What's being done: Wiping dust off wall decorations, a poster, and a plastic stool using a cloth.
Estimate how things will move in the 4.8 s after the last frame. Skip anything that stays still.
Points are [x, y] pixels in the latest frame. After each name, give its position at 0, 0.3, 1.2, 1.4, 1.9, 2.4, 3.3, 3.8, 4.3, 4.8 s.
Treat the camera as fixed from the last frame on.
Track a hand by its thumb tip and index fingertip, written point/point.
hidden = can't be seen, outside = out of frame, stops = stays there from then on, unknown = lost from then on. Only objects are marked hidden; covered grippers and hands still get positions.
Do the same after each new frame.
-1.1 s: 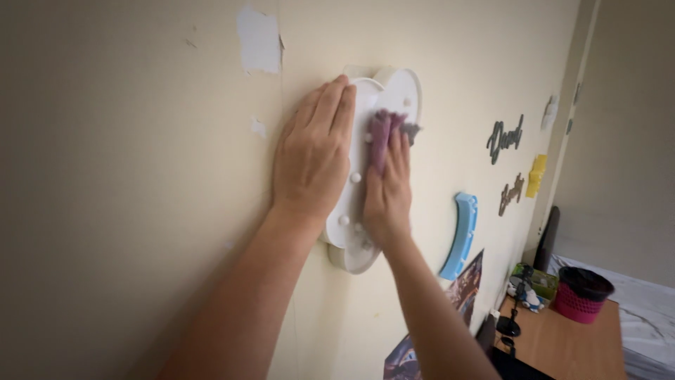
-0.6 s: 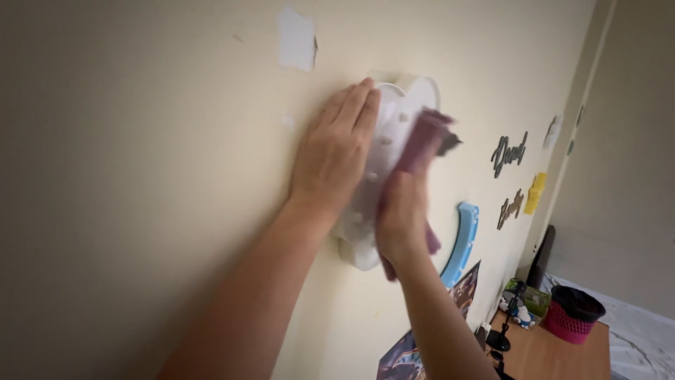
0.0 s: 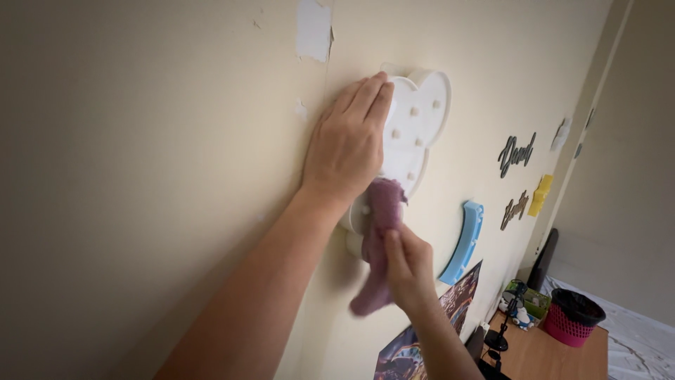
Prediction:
purple cloth: [380, 237] [362, 214] [374, 175] [368, 187] [413, 221] [391, 238] [424, 238] [386, 276] [386, 265] [400, 241]
left hand: [374, 117]/[385, 82] [371, 120]/[386, 87] [377, 118]/[393, 68] [367, 123]/[392, 70] [363, 119]/[392, 96] [394, 194]/[403, 168] [383, 181]/[397, 159] [383, 186]/[398, 162] [395, 188]/[397, 175] [389, 180]/[388, 181]
right hand: [387, 235]/[373, 230] [330, 220]/[387, 175] [375, 153]/[381, 110] [362, 185]/[366, 148] [413, 204]/[414, 187] [402, 230]/[406, 210] [434, 210]/[432, 195] [406, 239]/[412, 223] [364, 246]/[400, 218] [410, 234]/[421, 205]

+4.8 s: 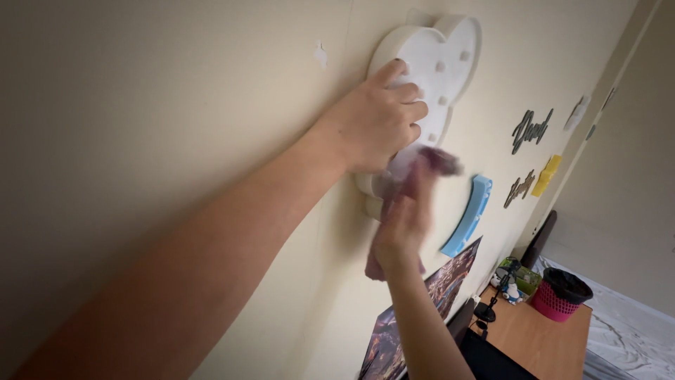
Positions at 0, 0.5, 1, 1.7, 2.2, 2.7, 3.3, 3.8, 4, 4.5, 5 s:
purple cloth: [401, 206] [377, 232] [368, 240] [376, 243] [396, 137] [357, 227] [402, 149] [415, 219] [451, 149] [387, 236] [409, 100]
left hand: [396, 137]/[395, 138] [393, 134]/[389, 137] [406, 131]/[432, 112] [389, 107]/[390, 111] [388, 100]/[391, 97] [398, 111]/[399, 101] [398, 108]/[406, 98] [403, 131]/[415, 97] [406, 132]/[418, 99] [405, 130]/[417, 100] [427, 89]/[451, 35]
right hand: [413, 199]/[428, 169] [379, 225]/[393, 201] [373, 208]/[395, 182] [404, 207]/[404, 185] [412, 98]/[421, 71] [383, 214]/[377, 183] [405, 131]/[414, 97] [438, 201]/[430, 187] [467, 132]/[459, 115] [415, 209]/[406, 201] [379, 85]/[425, 36]

